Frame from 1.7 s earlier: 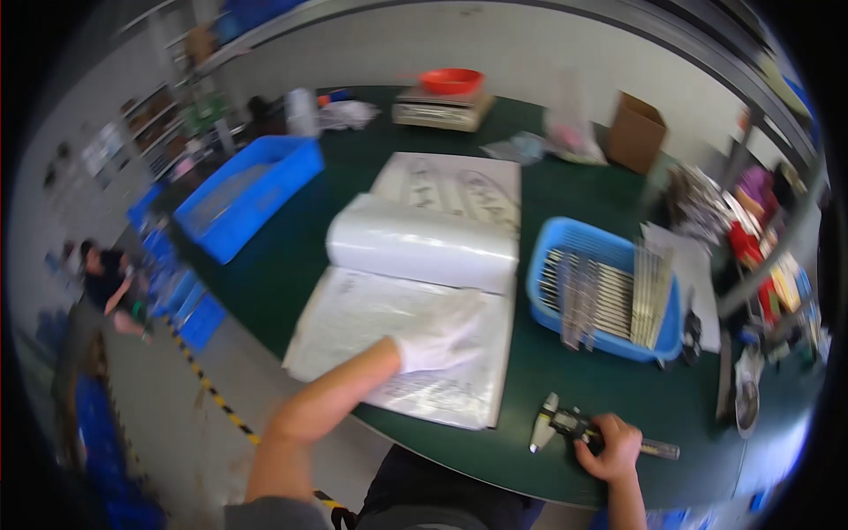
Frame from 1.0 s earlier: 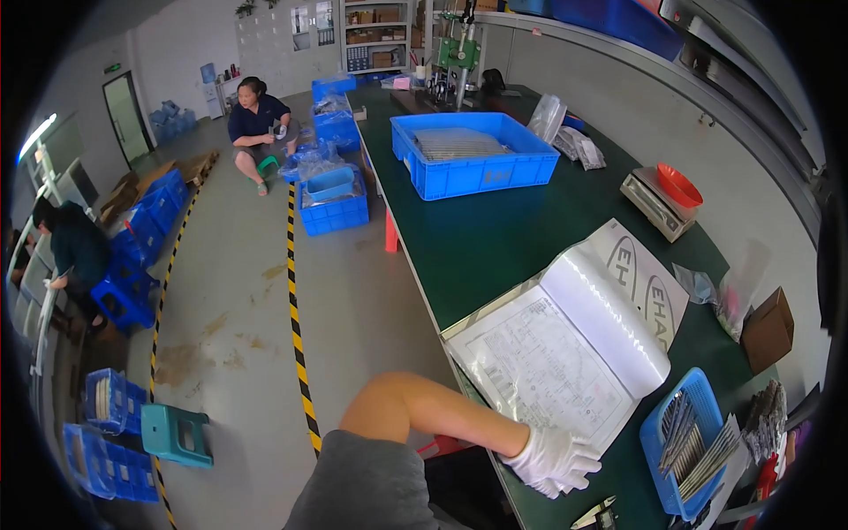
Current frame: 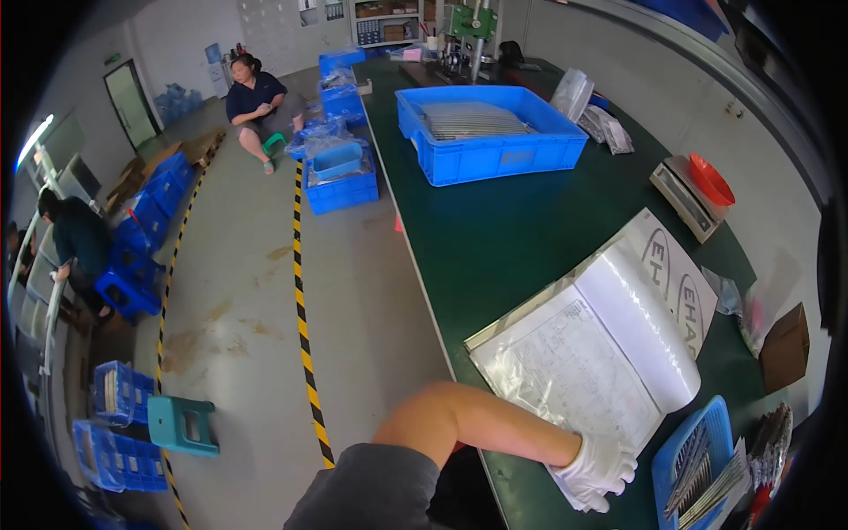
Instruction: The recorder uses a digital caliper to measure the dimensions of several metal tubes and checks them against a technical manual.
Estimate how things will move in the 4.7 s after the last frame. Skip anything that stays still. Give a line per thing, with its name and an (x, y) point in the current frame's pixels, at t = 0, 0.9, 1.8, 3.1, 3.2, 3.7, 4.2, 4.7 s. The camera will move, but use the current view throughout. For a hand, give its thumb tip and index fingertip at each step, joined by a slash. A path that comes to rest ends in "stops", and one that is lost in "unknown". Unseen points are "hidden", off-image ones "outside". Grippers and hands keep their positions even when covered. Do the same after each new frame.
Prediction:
left hand: (586, 513)/(609, 492) outside (603, 525)/(630, 507) (614, 525)/(615, 527) (615, 523)/(614, 526) (641, 508)/outside (648, 500)/outside (643, 502)/outside

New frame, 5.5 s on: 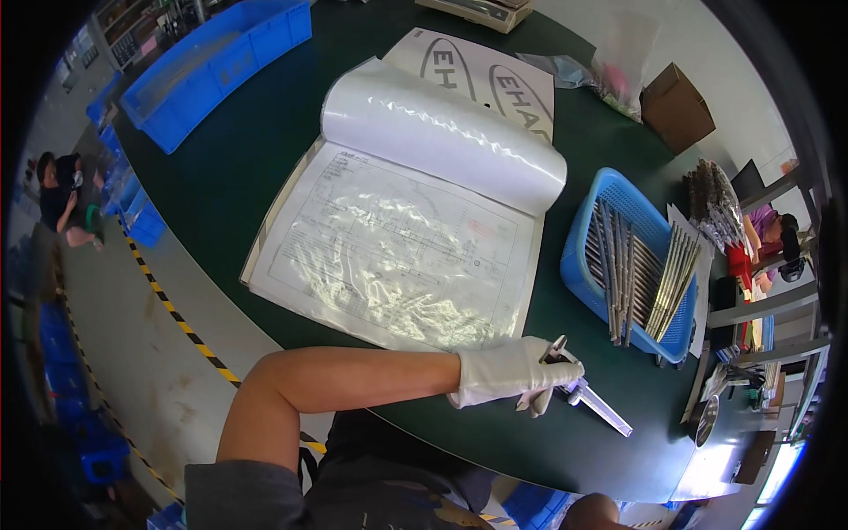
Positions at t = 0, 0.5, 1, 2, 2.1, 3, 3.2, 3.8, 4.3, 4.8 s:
digital caliper: (574, 387) (579, 388) (572, 386) (578, 397) (576, 394) (562, 386) (576, 409) (551, 408) (538, 405) (539, 401)
metal tube: hidden hidden hidden (611, 272) (609, 269) (424, 289) (436, 315) (431, 316) (424, 316) (420, 317)
left hand: (587, 366)/(568, 397) (586, 373)/(578, 389) (582, 347)/(573, 391) (570, 325)/(578, 305) (580, 320)/(598, 300) (495, 301)/(507, 279) (494, 341)/(509, 336) (479, 352)/(492, 348) stops

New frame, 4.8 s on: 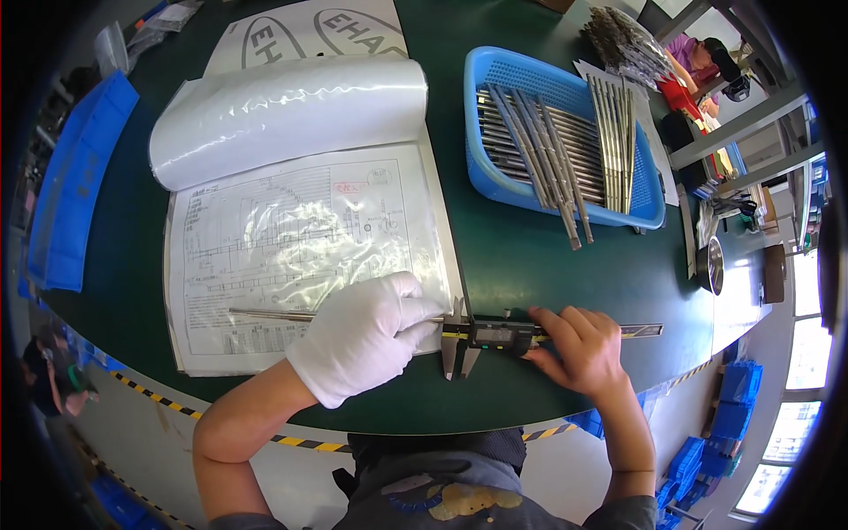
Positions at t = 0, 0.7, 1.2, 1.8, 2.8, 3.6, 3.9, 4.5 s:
digital caliper: (522, 335) (520, 339) (516, 333) (510, 362) (539, 332) (537, 306) (520, 279) (508, 270)
metal tube: (338, 318) (341, 320) (339, 319) (350, 327) (383, 320) (371, 290) (372, 266) (380, 247)
left hand: (424, 327)/(437, 314) (423, 330)/(439, 319) (422, 324)/(433, 317) (457, 368)/(462, 352) (462, 388)/(454, 382) (456, 279)/(487, 306) (461, 263)/(481, 289) (470, 256)/(482, 280)
right hand: (525, 353)/(539, 312) (525, 351)/(547, 322) (524, 350)/(541, 319) (516, 375)/(512, 349) (543, 342)/(545, 323) (528, 316)/(526, 297) (534, 298)/(529, 282) (540, 295)/(528, 277)

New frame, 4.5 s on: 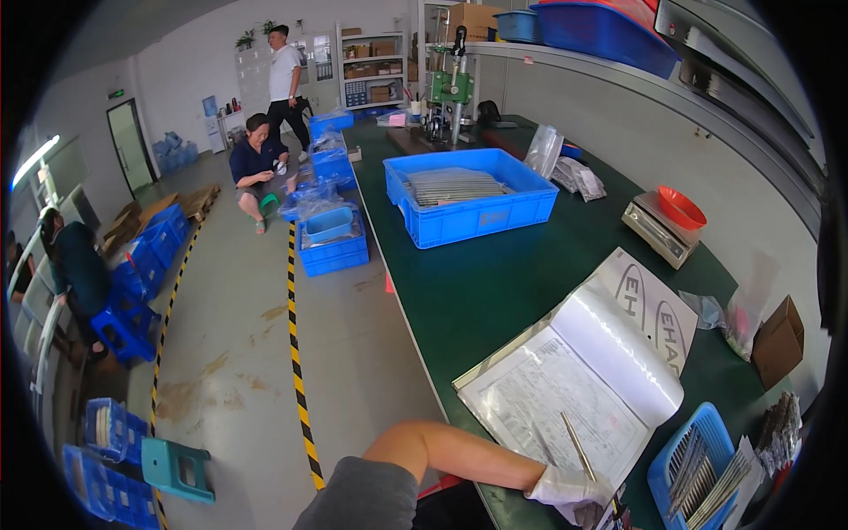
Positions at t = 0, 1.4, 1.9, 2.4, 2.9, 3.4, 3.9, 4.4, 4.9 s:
digital caliper: (620, 518) outside outside outside outside outside outside outside outside
metal tube: (583, 457) (557, 478) (557, 471) (561, 467) (561, 466) (560, 465) (556, 469) (558, 477) (563, 476)
left hand: (611, 499)/(601, 515) (596, 498)/(589, 520) (593, 490)/(591, 512) (596, 481)/(593, 506) (598, 477)/(592, 505) (594, 482)/(588, 506) (586, 493)/(581, 515) (570, 502)/(571, 518) (573, 502)/(572, 519)
right hand: outside/(623, 529) outside outside outside outside outside outside outside outside

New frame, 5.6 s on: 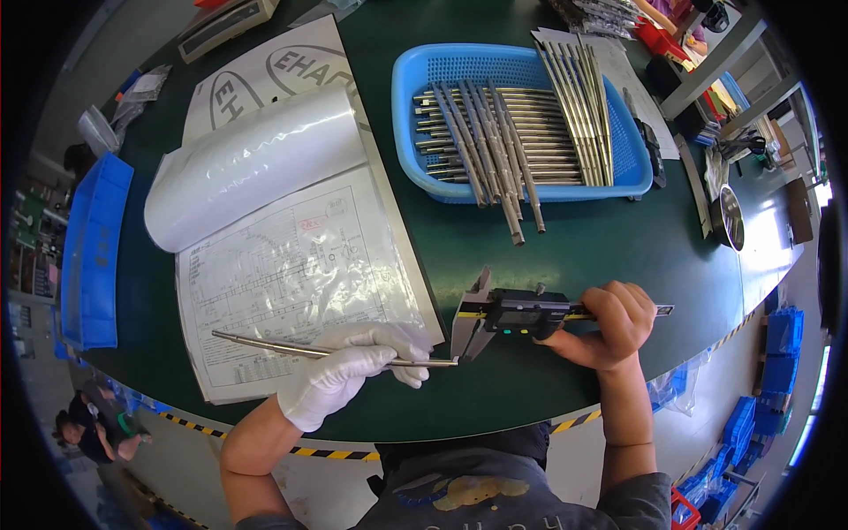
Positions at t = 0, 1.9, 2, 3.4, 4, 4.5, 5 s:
digital caliper: (543, 313) (542, 307) (542, 307) (542, 310) (541, 298) (493, 254) (497, 262)
metal tube: (333, 355) (330, 360) (330, 360) (333, 357) (346, 287) (350, 252) (351, 249)
left hand: (383, 350)/(414, 358) (392, 368)/(414, 374) (392, 368)/(414, 375) (390, 366)/(412, 370) (402, 277)/(432, 288) (406, 231)/(434, 253) (418, 242)/(438, 252)
right hand: (534, 324)/(589, 305) (549, 319)/(570, 280) (549, 320)/(569, 281) (540, 323)/(581, 302) (547, 312)/(566, 292) (540, 292)/(553, 271) (539, 291)/(553, 268)

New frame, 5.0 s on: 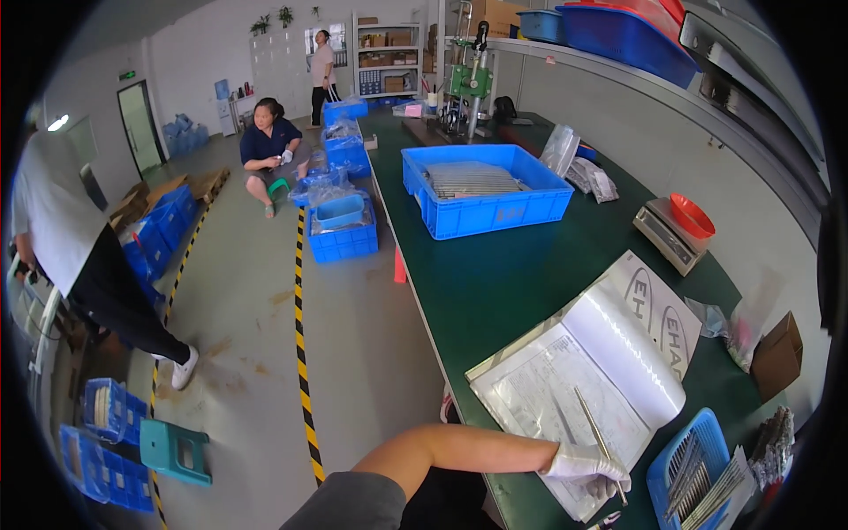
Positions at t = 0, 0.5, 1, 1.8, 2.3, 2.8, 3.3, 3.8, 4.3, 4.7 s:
digital caliper: (608, 522) (599, 519) hidden hidden outside outside outside outside stops
metal tube: (602, 444) (600, 433) (603, 396) (583, 404) (558, 478) (539, 478) (542, 477) (540, 482) stops
left hand: (625, 477)/(619, 489) (622, 464)/(623, 480) (633, 444)/(634, 455) (617, 431)/(628, 443) (598, 487)/(600, 501) (570, 490)/(569, 509) (568, 491)/(564, 510) (568, 498)/(560, 516) stops

